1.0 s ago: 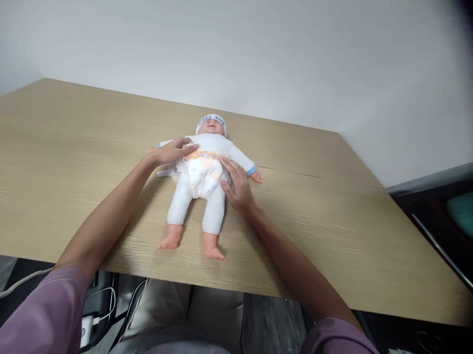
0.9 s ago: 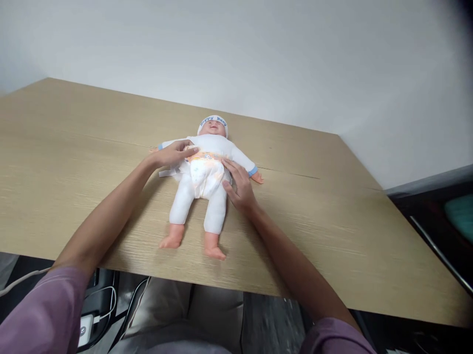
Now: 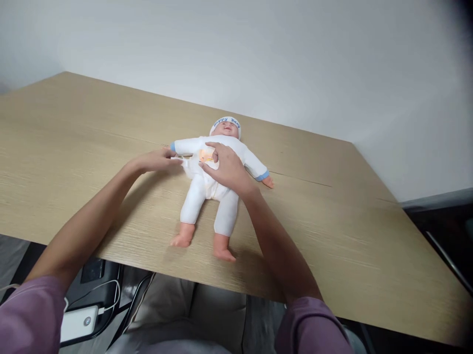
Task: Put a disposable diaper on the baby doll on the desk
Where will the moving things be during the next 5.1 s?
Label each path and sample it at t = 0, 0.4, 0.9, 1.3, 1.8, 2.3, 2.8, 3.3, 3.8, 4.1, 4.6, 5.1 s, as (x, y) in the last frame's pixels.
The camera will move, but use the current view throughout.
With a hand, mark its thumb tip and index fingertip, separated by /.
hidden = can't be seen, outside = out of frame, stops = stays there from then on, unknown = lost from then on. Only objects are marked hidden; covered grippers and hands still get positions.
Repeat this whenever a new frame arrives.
baby doll in white outfit: (217, 164) (217, 164) (217, 164) (217, 164) (217, 164) (217, 164) (217, 164) (217, 164) (217, 164) (217, 164) (220, 164) (252, 226)
white disposable diaper with orange print: (210, 176) (212, 177) (212, 176) (218, 177) (218, 174) (219, 176) (217, 177) (218, 178) (218, 178) (218, 178) (217, 175) (266, 256)
left hand: (184, 162)/(174, 162) (217, 148)/(209, 161) (209, 153)/(203, 153) (214, 172)/(208, 175) (213, 196)/(198, 195) (210, 195)/(205, 192) (211, 195)/(201, 180) (213, 190)/(211, 185) (217, 190)/(213, 190) (212, 185)/(208, 182) (194, 156)/(188, 142) (197, 225)/(184, 207)
right hand: (202, 163)/(204, 147) (202, 157)/(206, 142) (217, 155)/(211, 142) (222, 192)/(219, 193) (217, 198)/(220, 200) (216, 199)/(221, 196) (223, 196)/(230, 196) (225, 192)/(228, 200) (227, 191)/(226, 198) (233, 195)/(233, 195) (251, 171)/(260, 160) (285, 197)/(285, 185)

